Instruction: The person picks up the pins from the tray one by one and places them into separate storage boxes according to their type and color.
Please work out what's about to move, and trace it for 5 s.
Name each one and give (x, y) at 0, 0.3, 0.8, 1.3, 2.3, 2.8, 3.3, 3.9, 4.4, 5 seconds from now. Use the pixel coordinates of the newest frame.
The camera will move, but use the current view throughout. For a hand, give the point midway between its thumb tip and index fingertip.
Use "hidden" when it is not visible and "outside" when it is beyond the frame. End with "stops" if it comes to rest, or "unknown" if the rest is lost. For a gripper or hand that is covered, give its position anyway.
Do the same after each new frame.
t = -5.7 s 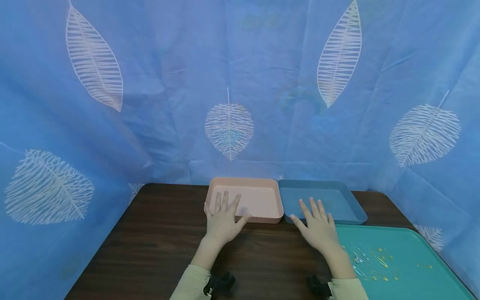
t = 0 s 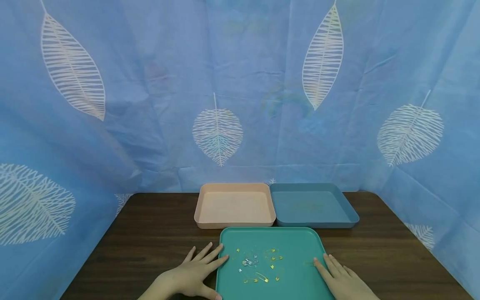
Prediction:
right hand: (321, 283) (321, 283) (321, 285) (311, 275) (284, 230) (285, 250) (284, 256) (287, 260) (290, 262) (291, 257)

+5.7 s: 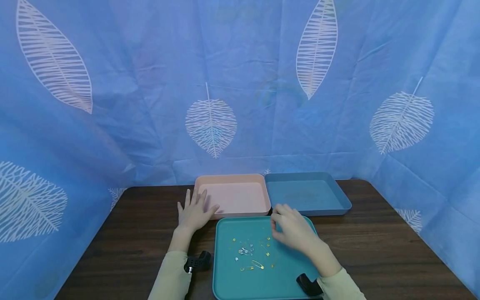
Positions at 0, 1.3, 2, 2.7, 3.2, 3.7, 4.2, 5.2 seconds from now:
gold safety pin: (271, 238) (259, 199) (253, 204) (254, 203) (254, 210) stops
right hand: (281, 229) (267, 196) (261, 202) (261, 201) (268, 202) (291, 202) (308, 215) (315, 243)

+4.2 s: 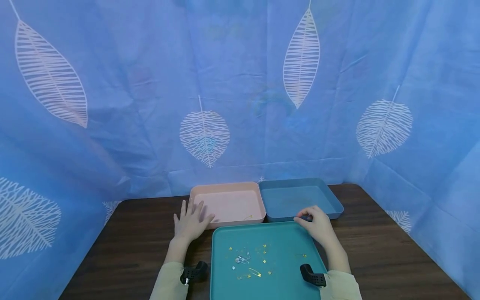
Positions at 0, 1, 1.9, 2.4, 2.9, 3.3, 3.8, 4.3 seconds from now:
right hand: (301, 219) (310, 247) (310, 255) (312, 256) (314, 254) (311, 250) (310, 252) (312, 246)

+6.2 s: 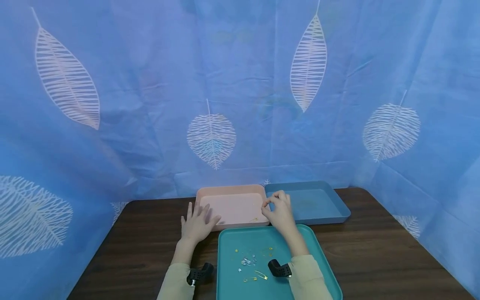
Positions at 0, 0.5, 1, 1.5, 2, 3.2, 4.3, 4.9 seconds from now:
gold safety pin: (258, 208) (253, 202) (249, 201) (250, 205) (248, 211) stops
right hand: (268, 208) (263, 204) (259, 202) (259, 204) (263, 205) (281, 217) (284, 256) (281, 271)

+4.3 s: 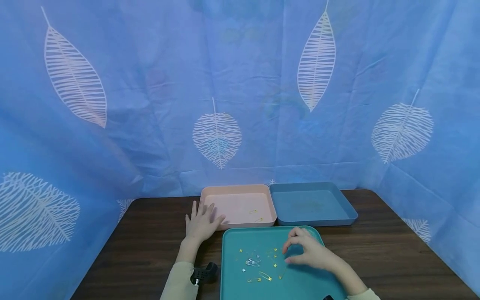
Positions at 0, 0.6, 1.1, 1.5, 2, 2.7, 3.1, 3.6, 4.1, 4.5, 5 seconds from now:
gold safety pin: (281, 276) (281, 276) (281, 276) (281, 275) (280, 276) (278, 261) (277, 248) (270, 237) (262, 222) (257, 211) (253, 205)
right hand: (290, 258) (286, 273) (287, 274) (290, 275) (288, 276) (288, 259) (286, 248) (280, 238) (271, 224) (266, 213) (261, 206)

